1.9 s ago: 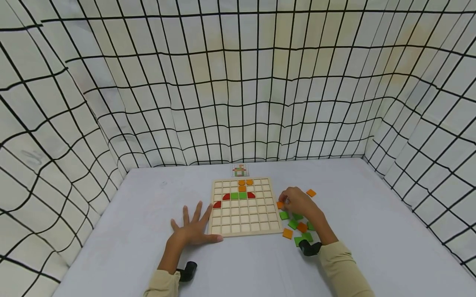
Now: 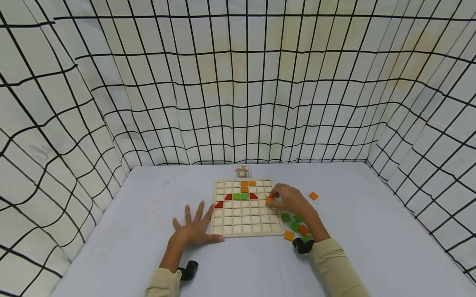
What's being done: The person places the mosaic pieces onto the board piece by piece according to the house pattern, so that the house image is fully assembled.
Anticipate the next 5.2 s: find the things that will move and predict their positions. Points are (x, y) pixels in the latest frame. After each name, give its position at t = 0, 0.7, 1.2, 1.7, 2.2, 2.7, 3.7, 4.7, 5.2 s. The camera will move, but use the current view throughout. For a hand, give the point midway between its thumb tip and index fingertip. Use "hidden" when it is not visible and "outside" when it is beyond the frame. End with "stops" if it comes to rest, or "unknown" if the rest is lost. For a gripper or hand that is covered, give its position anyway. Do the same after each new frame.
orange square tile: (269, 200) (246, 204) (235, 204) (230, 204) stops
right hand: (260, 201) (237, 204) (227, 204) (222, 204) (220, 203) (219, 203) (219, 204) (231, 199) (253, 196)

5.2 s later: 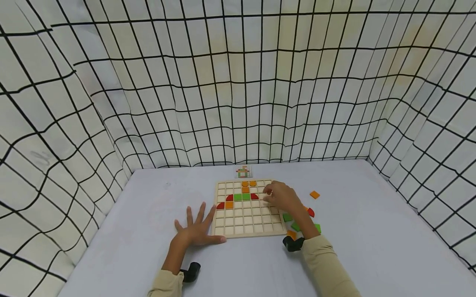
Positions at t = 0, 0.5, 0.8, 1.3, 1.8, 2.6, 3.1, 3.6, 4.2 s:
orange square tile: hidden hidden hidden hidden (294, 203) (293, 202) (289, 202) (278, 202) (260, 203)
right hand: (254, 196) (272, 197) (280, 198) (281, 201) (285, 203) (285, 203) (281, 203) (270, 201) (252, 203)

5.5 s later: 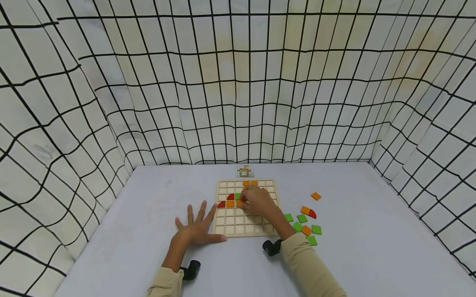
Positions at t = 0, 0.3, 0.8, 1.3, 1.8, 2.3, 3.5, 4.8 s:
right hand: (232, 204) (231, 204) (231, 204) (231, 204) (233, 203) (250, 200) (291, 208) (293, 209)

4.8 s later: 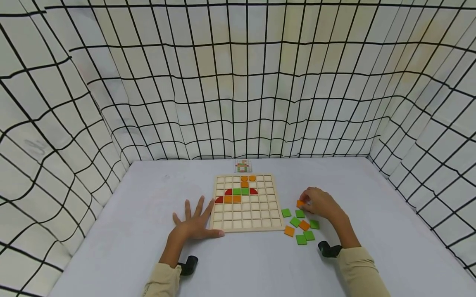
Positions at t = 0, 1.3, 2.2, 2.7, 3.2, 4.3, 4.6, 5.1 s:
orange square tile: (300, 204) (271, 199) (250, 199) (245, 199) stops
right hand: (291, 204) (262, 201) (241, 200) (236, 200) (236, 199) (247, 193) (256, 192) (276, 191)

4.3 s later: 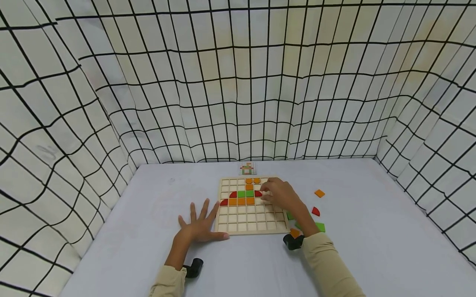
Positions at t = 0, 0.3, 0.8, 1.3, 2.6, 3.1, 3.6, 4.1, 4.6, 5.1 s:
orange square tile: (319, 193) (319, 193) hidden hidden (318, 195) (318, 194) (313, 195) (303, 194) (289, 194) (272, 198)
right hand: (252, 195) (261, 194) (281, 193) (299, 193) (309, 196) (308, 195) (302, 196) (293, 196) (280, 195) (262, 199)

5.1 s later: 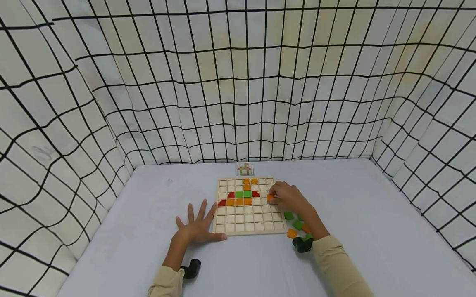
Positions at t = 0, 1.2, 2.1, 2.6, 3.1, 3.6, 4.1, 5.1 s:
orange square tile: (270, 198) (256, 200) stops
right hand: (260, 199) (246, 202) (248, 200) (259, 196) (276, 198) (291, 201) (301, 209) (302, 209)

